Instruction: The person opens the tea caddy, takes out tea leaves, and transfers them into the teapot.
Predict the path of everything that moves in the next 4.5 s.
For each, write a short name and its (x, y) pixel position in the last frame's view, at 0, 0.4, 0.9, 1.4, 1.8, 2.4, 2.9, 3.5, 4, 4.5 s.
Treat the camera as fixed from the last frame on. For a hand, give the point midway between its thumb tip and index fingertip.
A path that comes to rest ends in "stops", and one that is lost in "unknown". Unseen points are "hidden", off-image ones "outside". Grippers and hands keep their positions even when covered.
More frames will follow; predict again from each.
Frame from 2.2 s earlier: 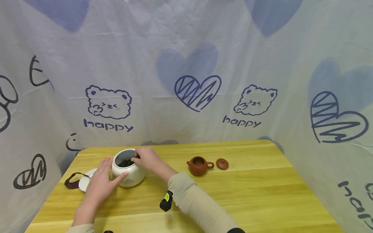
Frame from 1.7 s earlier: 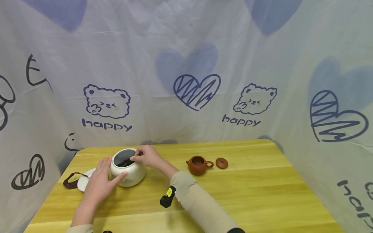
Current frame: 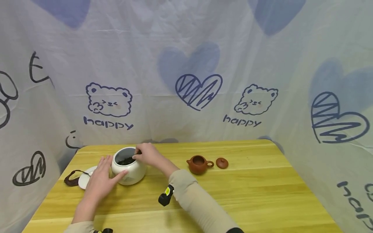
dark wooden tea scoop: (133, 157) (133, 157) (134, 155) (139, 155) (141, 152) (143, 151) (142, 150) (142, 147) (145, 142) (163, 140)
clump of dried tea leaves: hidden hidden hidden (126, 159) (125, 156) (126, 155) (126, 153) (126, 150) (129, 145) (147, 142)
right hand: (136, 155) (136, 155) (139, 153) (143, 150) (147, 147) (150, 146) (148, 146) (149, 143) (153, 139) (171, 137)

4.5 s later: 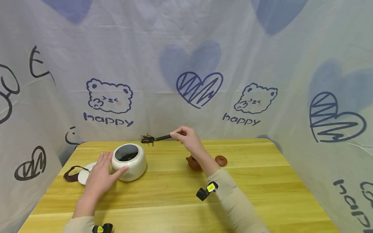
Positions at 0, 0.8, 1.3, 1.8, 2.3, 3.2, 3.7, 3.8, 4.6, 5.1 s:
dark wooden tea scoop: (164, 137) (197, 143) (209, 149) (214, 155) (214, 156) (210, 154) (215, 153) (217, 153) (183, 144) (157, 142)
clump of dried tea leaves: (147, 139) (180, 143) (193, 149) (199, 153) (199, 156) (198, 158) hidden hidden hidden hidden
right hand: (171, 134) (202, 140) (213, 146) (218, 151) (218, 152) (211, 152) (217, 150) (218, 149) (189, 140) (162, 137)

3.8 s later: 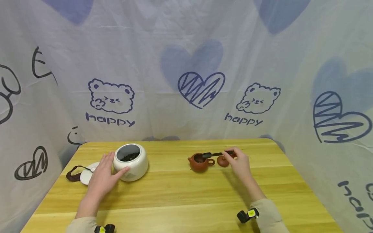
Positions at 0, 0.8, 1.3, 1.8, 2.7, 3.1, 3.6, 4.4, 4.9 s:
dark wooden tea scoop: (219, 154) (185, 145) (158, 143) (145, 145) (139, 149) (136, 151) (136, 153) (139, 150) (141, 150)
right hand: (220, 150) (190, 141) (164, 138) (150, 140) (142, 143) (139, 147) (138, 151) (143, 147) (147, 146)

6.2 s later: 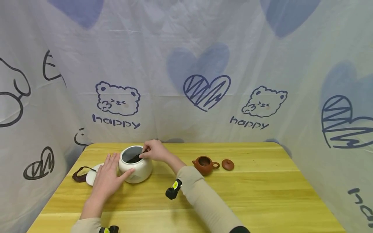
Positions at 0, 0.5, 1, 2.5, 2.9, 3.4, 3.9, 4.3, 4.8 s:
dark wooden tea scoop: (140, 155) (142, 154) (144, 153) (147, 148) (148, 146) (149, 145) (154, 144) (165, 143) (186, 146)
clump of dried tea leaves: hidden hidden hidden (134, 154) (134, 152) (134, 151) (139, 149) (149, 147) (170, 150)
right hand: (143, 153) (145, 152) (148, 149) (154, 143) (156, 141) (156, 140) (162, 140) (173, 139) (193, 142)

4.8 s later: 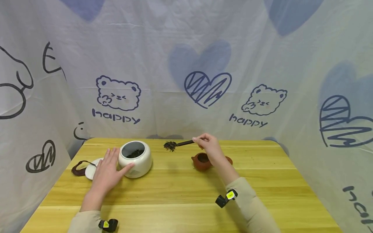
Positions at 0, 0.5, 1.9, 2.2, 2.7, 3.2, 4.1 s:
dark wooden tea scoop: (186, 142) (205, 146) (219, 154) (220, 156) (218, 154) (218, 157) (218, 158)
clump of dried tea leaves: (170, 146) (189, 147) (204, 154) (204, 154) (203, 153) (203, 156) (203, 158)
right hand: (193, 139) (212, 142) (224, 152) (225, 153) (223, 153) (223, 155) (223, 157)

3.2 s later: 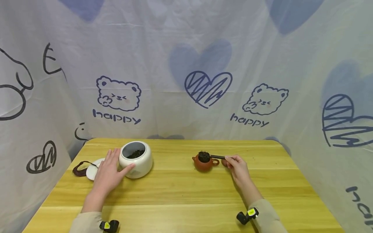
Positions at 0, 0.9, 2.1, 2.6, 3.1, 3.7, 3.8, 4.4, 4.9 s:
dark wooden tea scoop: (219, 157) (219, 158) (222, 157) (224, 157) (234, 157) (256, 159) (258, 160) (263, 163) (260, 165)
right hand: (224, 155) (224, 157) (226, 154) (228, 155) (236, 157) (256, 161) (257, 161) (260, 162) (259, 166)

